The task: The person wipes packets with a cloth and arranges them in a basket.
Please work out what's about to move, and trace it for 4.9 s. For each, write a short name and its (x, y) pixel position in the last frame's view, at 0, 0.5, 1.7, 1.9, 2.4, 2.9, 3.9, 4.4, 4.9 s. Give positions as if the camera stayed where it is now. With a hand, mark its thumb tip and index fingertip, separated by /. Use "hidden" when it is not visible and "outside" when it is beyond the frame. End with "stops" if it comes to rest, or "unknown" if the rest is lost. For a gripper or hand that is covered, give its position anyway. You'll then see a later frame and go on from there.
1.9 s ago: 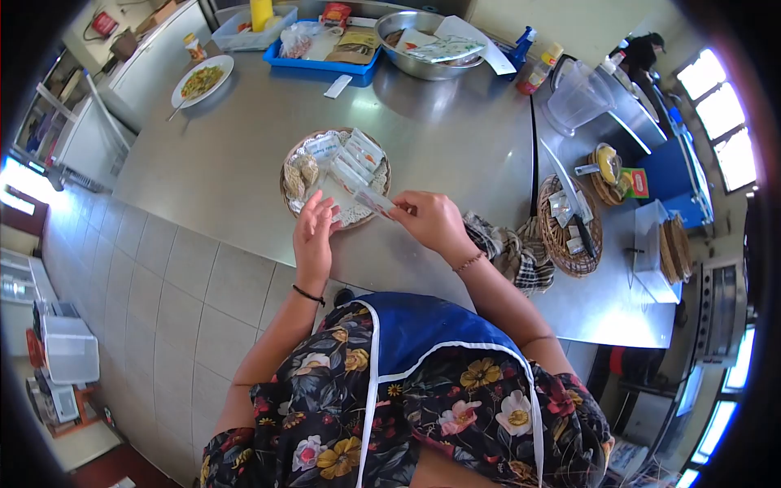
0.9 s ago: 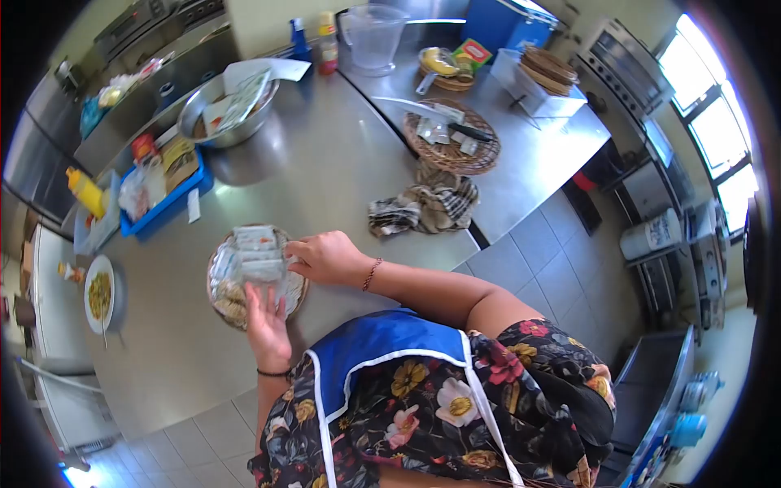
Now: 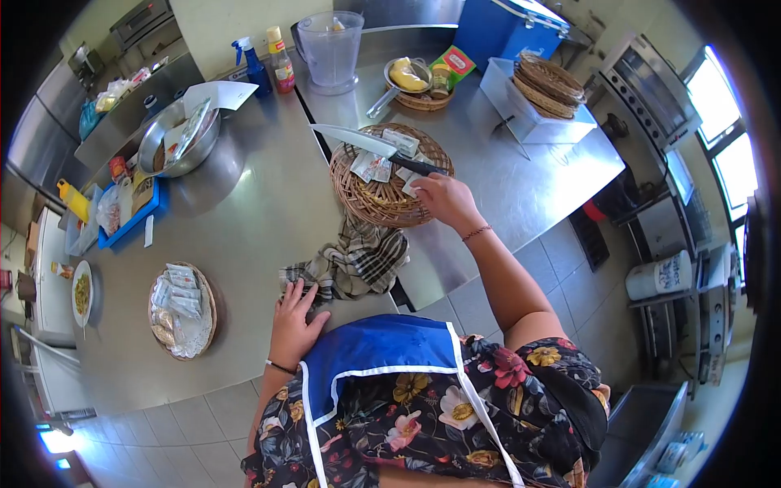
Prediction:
checked cloth: (350, 262) (350, 262) (350, 262) (363, 253) (369, 243) (337, 265) (370, 246) stops
small white packet: (412, 187) (410, 187) (284, 277) (270, 294) (257, 309) (258, 308) (262, 306) (263, 304) (250, 300)
left hand: (327, 315)/(314, 286) (327, 316)/(313, 288) (285, 306)/(292, 299) (270, 317)/(273, 314) (264, 337)/(249, 323) (267, 341)/(257, 332) (268, 343)/(257, 324) (260, 328)/(254, 317) (250, 317)/(244, 305)
right hand: (420, 191)/(416, 189) (417, 187)/(408, 185) (297, 304)/(294, 299) (296, 300)/(289, 290) (295, 276)/(280, 262) (258, 339)/(234, 326) (284, 279)/(275, 261) (296, 279)/(286, 264) (296, 281)/(286, 266)

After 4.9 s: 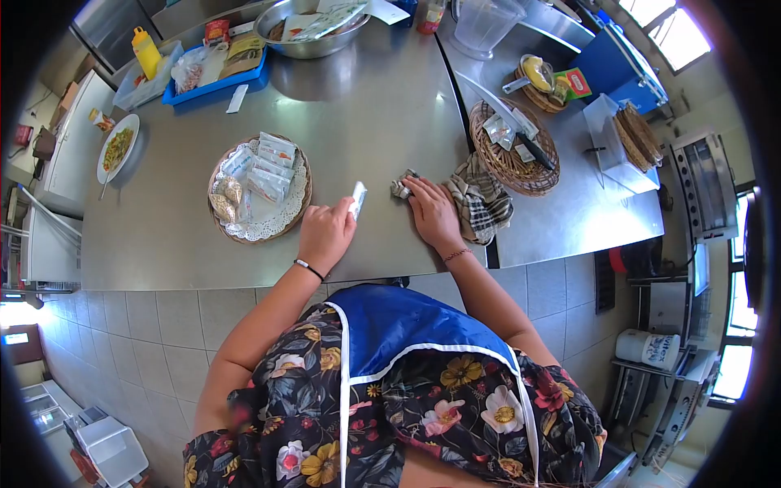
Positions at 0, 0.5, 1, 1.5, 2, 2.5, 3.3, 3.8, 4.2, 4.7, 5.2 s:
checked cloth: (476, 200) (464, 200) (452, 195) (459, 192) (474, 193) (458, 183) (457, 192) (464, 193) (450, 203) stops
small white packet: (356, 200) (349, 200) (350, 199) (351, 199) (353, 208) (344, 206) (346, 234) (333, 224) (306, 200) (262, 191) (264, 188)
left hand: (351, 216)/(350, 202) (349, 248)/(344, 223) (348, 246)/(344, 221) (347, 246)/(343, 220) (346, 244)/(342, 224) (333, 221)/(330, 215) (336, 235)/(337, 235) (328, 236)/(328, 231) (296, 225)/(297, 214) (217, 203)/(243, 197) (228, 198)/(250, 196)
right hand: (412, 199)/(406, 181) (379, 195)/(371, 177) (364, 179)/(357, 167) (379, 178)/(374, 159) (398, 176)/(389, 159) (410, 142)/(409, 124) (371, 219)/(348, 211) (390, 223)/(373, 214) (328, 215)/(328, 205) (270, 200)/(271, 188) (270, 199)/(272, 190)

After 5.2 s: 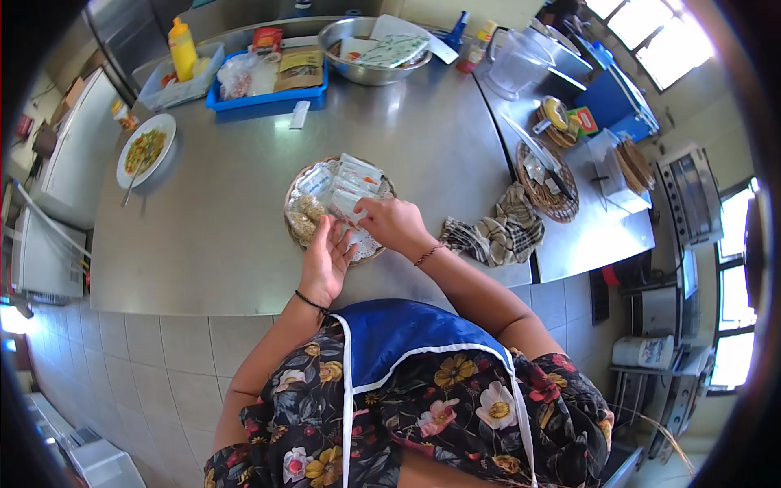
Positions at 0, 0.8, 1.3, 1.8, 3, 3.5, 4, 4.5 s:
checked cloth: (498, 231) (498, 231) (498, 231) (498, 231) (524, 227) (501, 232) (500, 232) (513, 227)
small white packet: hidden hidden (534, 161) (546, 164) (437, 242) (424, 250) (425, 248) (433, 249)
left hand: (319, 217)/(335, 217) (457, 227)/(442, 208) (476, 231)/(457, 215) (482, 236)/(465, 220) (432, 270)/(433, 256) (436, 284)/(433, 264) (435, 283)/(431, 264) (431, 278)/(430, 263)
right hand: (362, 221)/(362, 213) (547, 190)/(543, 184) (531, 177)/(532, 170) (552, 169)/(548, 163) (493, 223)/(494, 203) (435, 258)/(423, 237) (437, 252)/(426, 233) (478, 214)/(470, 201)

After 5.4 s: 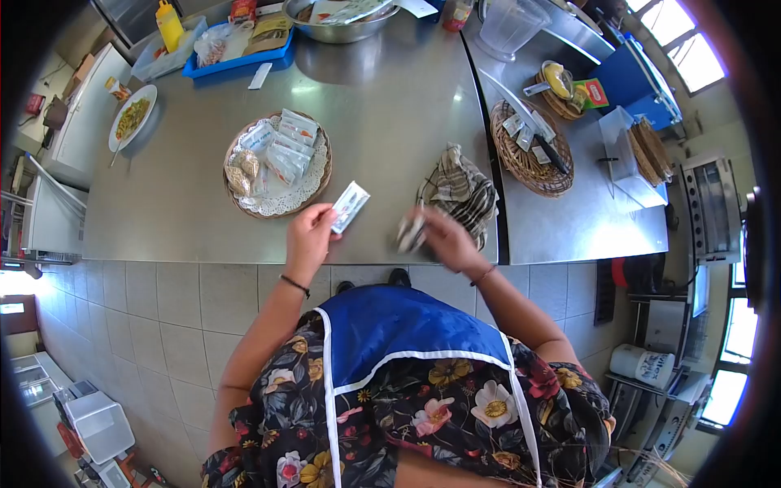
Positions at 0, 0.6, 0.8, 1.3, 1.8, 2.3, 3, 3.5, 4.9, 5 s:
checked cloth: (455, 195) (454, 194) (446, 198) (444, 199) (452, 197) (458, 197) (463, 193) (468, 188) stops
small white packet: (348, 206) (354, 209) (362, 198) (364, 197) (361, 200) (359, 203) (355, 208) (355, 209) (278, 216) (268, 213)
left hand: (332, 209)/(336, 207) (347, 240)/(349, 222) (347, 241)/(349, 220) (349, 241)/(349, 221) (348, 240)/(348, 220) (348, 240)/(348, 219) (348, 236)/(347, 220) (345, 234)/(349, 221) (259, 216)/(257, 206) (250, 214)/(252, 207)
right hand: (427, 231)/(411, 211) (377, 213)/(369, 194) (357, 220)/(346, 207) (359, 218)/(347, 204) (369, 220)/(359, 209) (382, 211)/(371, 201) (374, 208)/(364, 198) (380, 209)/(370, 203) (278, 218)/(274, 211) (270, 219)/(269, 207)

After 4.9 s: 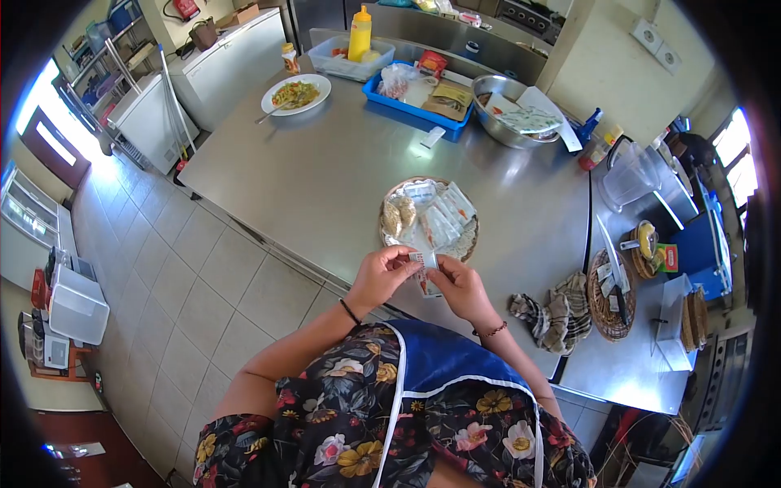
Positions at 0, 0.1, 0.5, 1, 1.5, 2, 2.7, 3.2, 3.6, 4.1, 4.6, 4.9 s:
small white packet: (426, 271) (418, 263) (416, 247) (430, 236) (427, 241) (426, 234) (433, 229) stops
left hand: (417, 264)/(416, 254) (408, 257)/(409, 252) (398, 231)/(402, 234) (398, 214)/(404, 213) (402, 218)/(407, 217) (407, 221)/(412, 218) (423, 235)/(422, 224) (481, 270)/(481, 254) (487, 301)/(487, 291) (494, 319)/(492, 310) (503, 328)/(501, 319) (512, 321)/(513, 313)
right hand: (430, 273)/(426, 265) (423, 271)/(423, 260) (425, 251)/(428, 248) (441, 237)/(444, 234) (440, 241)/(441, 239) (435, 236)/(437, 229) (507, 255)/(509, 248) (608, 292)/(609, 297) (606, 294)/(606, 299) stops

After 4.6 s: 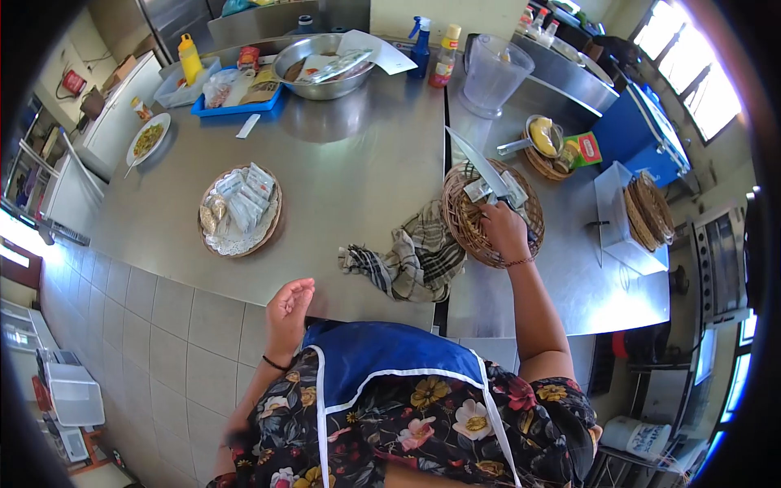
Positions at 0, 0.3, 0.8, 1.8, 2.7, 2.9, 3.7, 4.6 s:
checked cloth: (410, 256) (410, 256) (410, 256) (426, 242) (426, 237) (417, 229) (425, 235) (414, 209)
small white packet: (492, 201) (490, 203) (484, 217) (319, 231) (319, 238) (316, 230) (276, 253) (277, 258)
left hand: (308, 291)/(310, 281) (315, 281)/(319, 271) (318, 281)/(320, 272) (296, 280)/(294, 269) (337, 275)/(327, 250) (331, 276)/(321, 253) (280, 280)/(277, 276) (273, 284)/(271, 281)
right hand: (487, 219)/(484, 212) (486, 219)/(483, 215) (486, 219)/(484, 213) (344, 268)/(335, 254) (330, 231)/(317, 218) (362, 173)/(356, 159) (326, 234)/(314, 219) (329, 180)/(320, 167)

